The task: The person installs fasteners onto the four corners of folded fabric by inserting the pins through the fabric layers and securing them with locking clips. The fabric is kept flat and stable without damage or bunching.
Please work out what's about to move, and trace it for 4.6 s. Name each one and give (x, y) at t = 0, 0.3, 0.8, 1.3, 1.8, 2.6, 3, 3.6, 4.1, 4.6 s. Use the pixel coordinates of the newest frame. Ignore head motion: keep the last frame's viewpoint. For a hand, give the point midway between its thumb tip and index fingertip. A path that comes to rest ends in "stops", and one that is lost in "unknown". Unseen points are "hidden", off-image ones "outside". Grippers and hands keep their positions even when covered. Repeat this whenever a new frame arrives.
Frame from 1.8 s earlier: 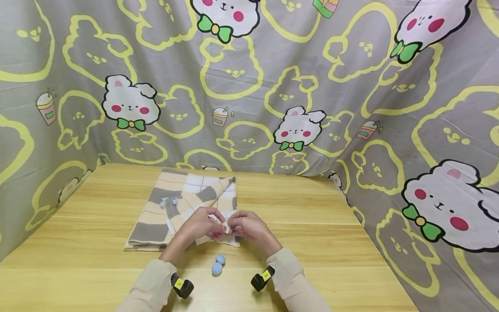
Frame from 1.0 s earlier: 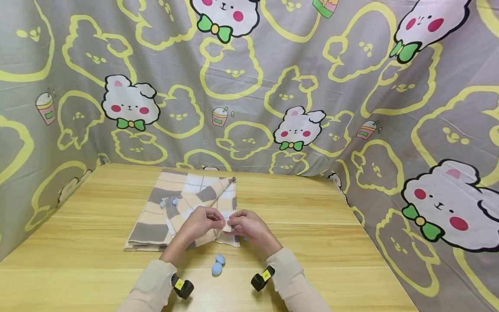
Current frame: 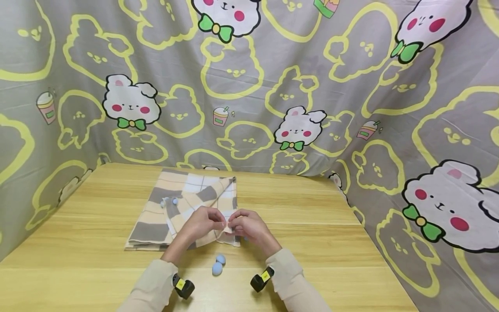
light blue oval fastener cap: (221, 258) (221, 258) (221, 258) (221, 258) (221, 258) (221, 258) (223, 260) hidden hidden (222, 215)
left hand: (224, 226) (224, 226) (225, 227) (225, 228) (222, 227) (221, 253) (221, 261) (224, 262) (219, 234) (221, 214)

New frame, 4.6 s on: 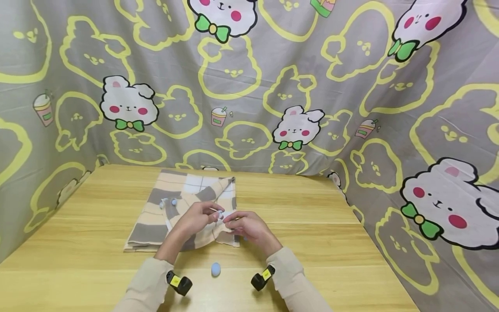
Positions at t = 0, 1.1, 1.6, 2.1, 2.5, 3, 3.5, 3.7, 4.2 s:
left hand: (220, 215) (221, 215) (224, 216) (226, 219) (226, 218) (226, 218) (227, 219) (228, 222) (225, 226)

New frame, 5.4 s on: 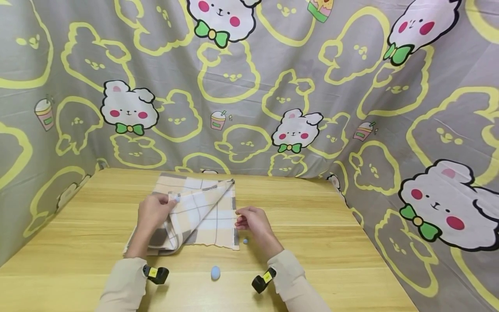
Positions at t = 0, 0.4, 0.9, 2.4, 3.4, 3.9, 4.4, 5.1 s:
left hand: (172, 205) (169, 207) (167, 211) (224, 240) (224, 236) (224, 232) (221, 228) (219, 225)
right hand: (237, 213) (236, 215) (236, 216) (232, 221) (229, 227) (230, 225) (240, 231) (245, 245)

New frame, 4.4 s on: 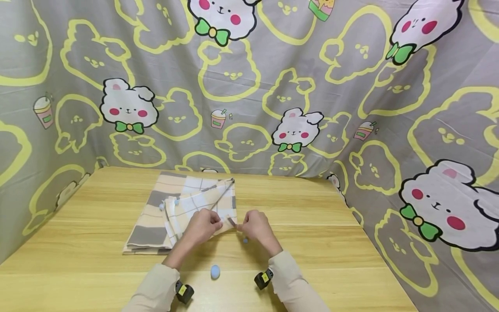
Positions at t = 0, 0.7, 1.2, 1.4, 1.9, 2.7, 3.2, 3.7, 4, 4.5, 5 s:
right hand: (240, 230) (245, 244) (240, 238) (236, 236) (229, 221) (226, 228) stops

